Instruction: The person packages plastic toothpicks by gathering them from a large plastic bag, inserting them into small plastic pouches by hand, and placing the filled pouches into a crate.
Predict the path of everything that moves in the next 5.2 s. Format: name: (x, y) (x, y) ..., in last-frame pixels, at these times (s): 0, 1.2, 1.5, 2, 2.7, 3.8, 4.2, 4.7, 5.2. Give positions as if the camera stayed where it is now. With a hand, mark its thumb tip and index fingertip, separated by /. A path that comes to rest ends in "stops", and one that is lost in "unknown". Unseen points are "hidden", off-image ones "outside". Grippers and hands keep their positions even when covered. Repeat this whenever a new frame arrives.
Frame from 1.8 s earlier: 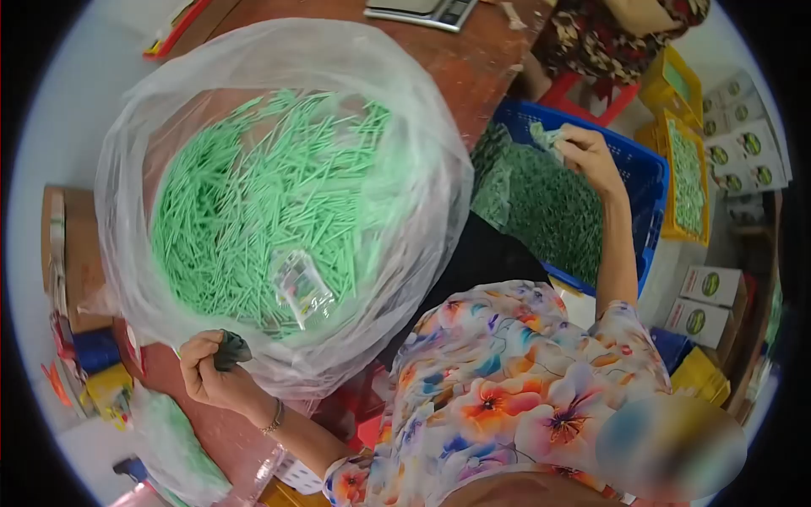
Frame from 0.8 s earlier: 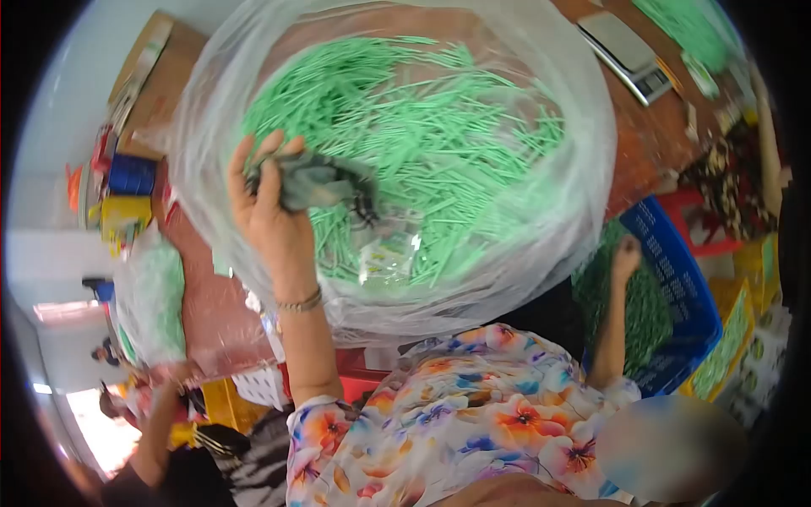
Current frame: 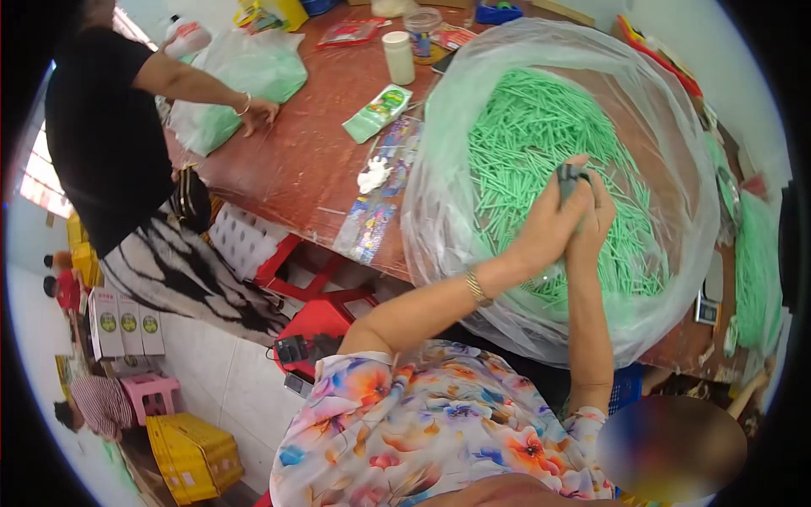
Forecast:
dark grey cloth: (569, 183) (539, 234) (532, 246) (382, 185) (404, 145) (394, 169) stops
bunch of green plastic toothpicks: hidden hidden hidden hidden hidden (581, 147) (592, 145) (585, 180) (588, 184)
left hand: (582, 190)/(580, 159) (544, 172)/(563, 196) (520, 169)/(538, 200) (350, 153)/(369, 153) (401, 177)/(413, 159) (530, 195)/(534, 188) (529, 191)/(531, 188) (597, 182)/(597, 143) (608, 203)/(618, 182)
right hand: (577, 183)/(569, 172) (547, 227)/(549, 190) (541, 265)/(545, 219) (598, 196)/(604, 185) (583, 215)/(583, 207) (576, 146)/(602, 147) (601, 154)/(607, 150) (581, 188)/(591, 179) (581, 194)/(583, 184)

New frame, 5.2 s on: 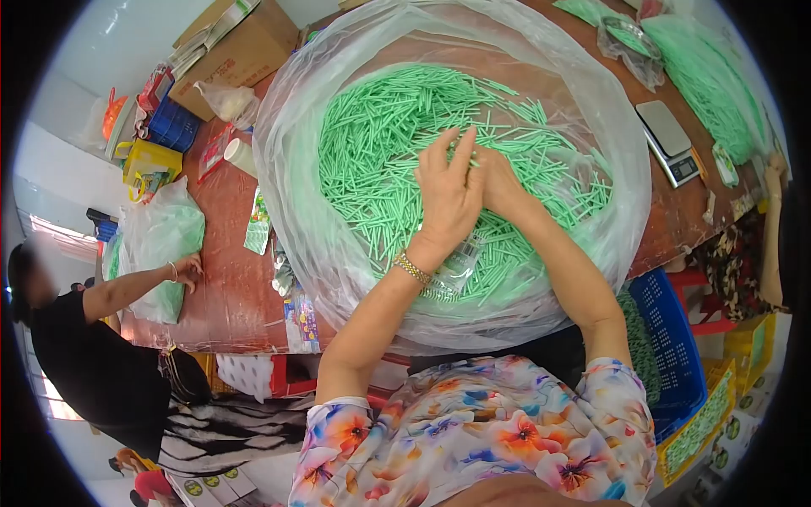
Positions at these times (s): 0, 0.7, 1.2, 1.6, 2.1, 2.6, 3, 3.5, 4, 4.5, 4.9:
bunch of green plastic toothpicks: (456, 154) (465, 155) (465, 160) (479, 148) (485, 145) (502, 140) (498, 139) (505, 131) (493, 151) (486, 187) (486, 229)
left hand: (477, 163)/(472, 134) (483, 170)/(441, 120) (456, 151)/(445, 126) (442, 145)/(468, 151) (436, 135)/(476, 146) (425, 151)/(432, 134) (428, 145)/(422, 138) (462, 165)/(457, 151) (481, 169)/(470, 132) (430, 177)/(425, 154) (430, 201)/(435, 196)
right hand: (454, 169)/(452, 157) (464, 163)/(474, 152) (457, 160)/(472, 158) (463, 139)/(465, 147) (469, 137)/(477, 137) (485, 131)/(499, 137) (484, 135)/(492, 140) (489, 126)/(488, 140) (471, 158)/(482, 152) (455, 183)/(468, 205) (468, 249)/(484, 225)

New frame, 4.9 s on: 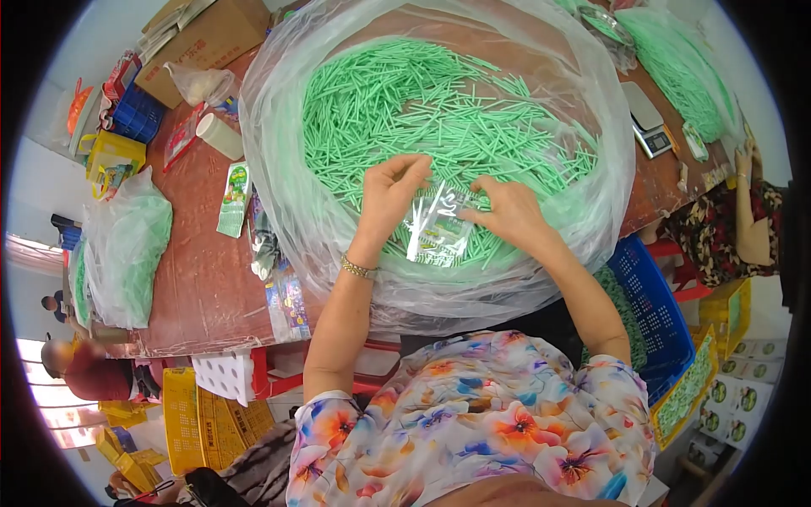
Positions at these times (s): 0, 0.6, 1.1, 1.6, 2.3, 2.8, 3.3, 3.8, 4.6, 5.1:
small clear printed pouch: (438, 226) (443, 188) (452, 176) (450, 181) (583, 168) (579, 301) hidden hidden hidden hidden
bunch of green plastic toothpicks: (480, 194) (498, 172) (464, 133) (455, 152) hidden hidden hidden hidden hidden hidden
left hand: (427, 165)/(430, 162) (439, 177)/(438, 181) (441, 177)/(441, 165) (438, 177)/(437, 165) (399, 157)/(396, 136) (370, 145)/(367, 132) (374, 151)/(373, 139) (407, 169)/(409, 159) stops
right hand: (465, 214)/(477, 190) (470, 172)/(470, 169) (482, 89)/(450, 114) (462, 114)/(425, 133) (595, 189)/(594, 175) (581, 297)/(582, 299) (596, 276)/(599, 275) (519, 148)/(515, 135) (405, 49)/(408, 47) (410, 56)/(406, 52)

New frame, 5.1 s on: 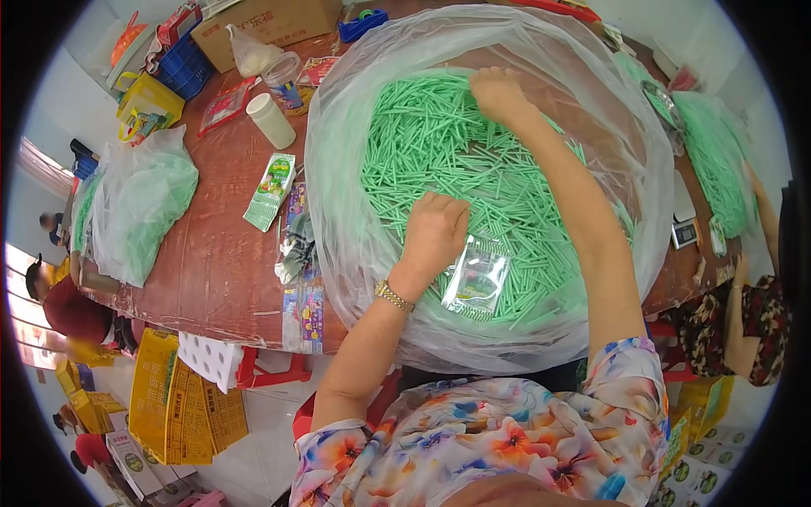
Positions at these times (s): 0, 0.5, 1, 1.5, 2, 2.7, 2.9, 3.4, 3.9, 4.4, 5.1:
small clear printed pouch: (476, 278) (476, 278) (476, 278) (476, 278) (476, 278) (476, 278) (476, 278) (476, 278) (476, 278) (479, 275) (496, 257)
bunch of green plastic toothpicks: (471, 93) (493, 176) (505, 186) (517, 196) (547, 191) (534, 190) (528, 185) (550, 183) (536, 187) (506, 244) (540, 244)
left hand: (463, 215)/(467, 206) (503, 196)/(466, 149) (540, 207)/(524, 158) (549, 182)/(544, 143) (546, 179)/(542, 177) (514, 161)/(516, 155) (509, 150)/(508, 146) (511, 156)/(507, 152) (529, 171)/(518, 144) (470, 290)/(468, 267) (491, 244)/(484, 249)
right hand: (484, 95)/(480, 89) (501, 183)/(500, 176) (490, 205)/(494, 187) (505, 188)/(509, 189) (524, 182)/(531, 183) (513, 184)/(513, 209) (510, 181)/(514, 192) (530, 173)/(523, 194) (517, 184)/(515, 189) (487, 261)/(508, 242) (518, 245)/(517, 240)

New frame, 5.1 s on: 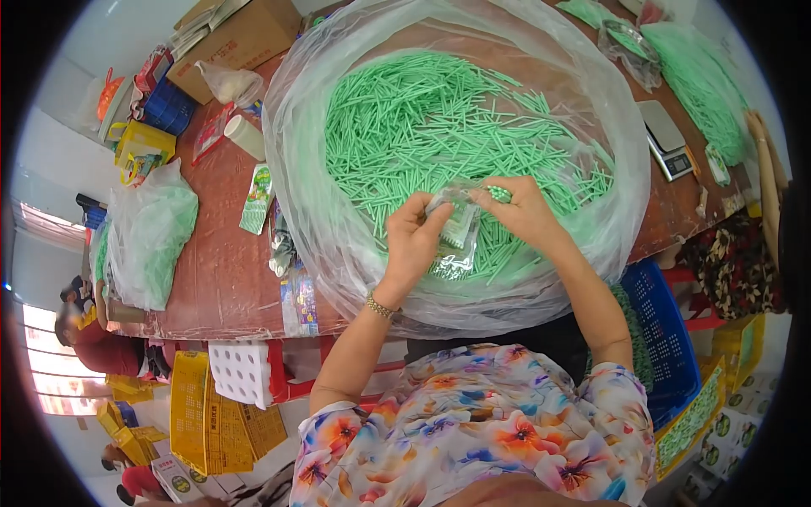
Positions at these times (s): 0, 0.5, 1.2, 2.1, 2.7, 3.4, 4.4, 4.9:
small clear printed pouch: (455, 214) (458, 209) (450, 193) (598, 321) hidden hidden hidden hidden
bunch of green plastic toothpicks: (499, 194) (473, 167) (453, 174) hidden hidden hidden hidden hidden
bunch of green plastic toothpicks: hidden hidden hidden hidden hidden hidden (436, 117) (454, 130)
left hand: (449, 203)/(445, 209) (439, 221)/(441, 209) (438, 209)/(440, 195) (410, 185)/(407, 166) (403, 174)/(403, 161) (427, 175)/(426, 164) (418, 160)/(387, 131) (426, 166)/(391, 130)
right hand: (475, 199)/(476, 195) (498, 120)/(460, 142) (472, 191)/(460, 158) (602, 322)/(603, 320) (623, 293)/(625, 291) (434, 76)/(438, 62) (446, 115)/(435, 105) (432, 134)/(461, 133)

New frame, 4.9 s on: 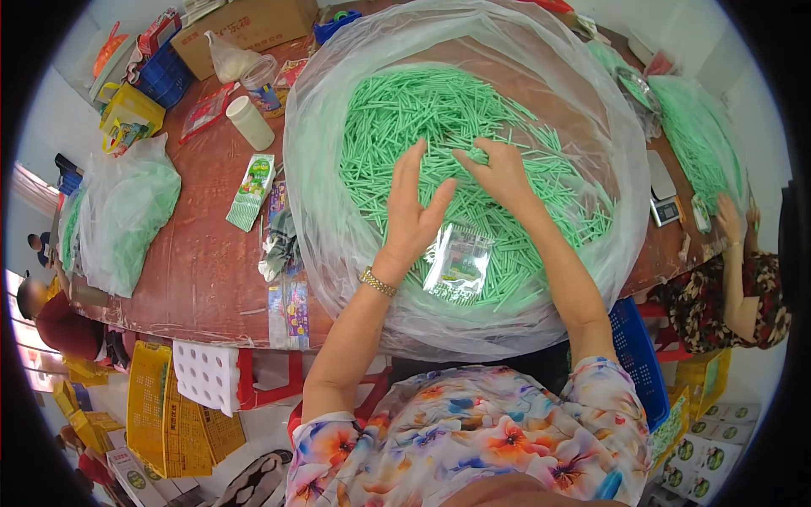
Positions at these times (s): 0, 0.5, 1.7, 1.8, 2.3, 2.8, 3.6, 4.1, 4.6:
small clear printed pouch: (459, 262) (459, 262) (462, 262) (463, 261) (470, 242) (469, 244) (474, 238) (610, 271) (564, 348)
bunch of green plastic toothpicks: (476, 155) (486, 175) (491, 234) (493, 232) (519, 234) (504, 206) (487, 213) hidden hidden
left hand: (451, 187)/(421, 144) (495, 211)/(490, 164) (456, 290)/(445, 251) (457, 288)/(442, 248) (451, 237)/(453, 243) (451, 248)/(452, 238) (447, 242)/(447, 234) (443, 227)/(445, 201) (434, 222)/(436, 215)
right hand: (455, 154)/(482, 158) (471, 179)/(473, 176) (481, 240)/(489, 231) (482, 239)/(488, 229) (495, 232)/(496, 227) (525, 168)/(492, 185) (476, 226)/(462, 206) (621, 279)/(622, 269) (571, 350)/(572, 350)

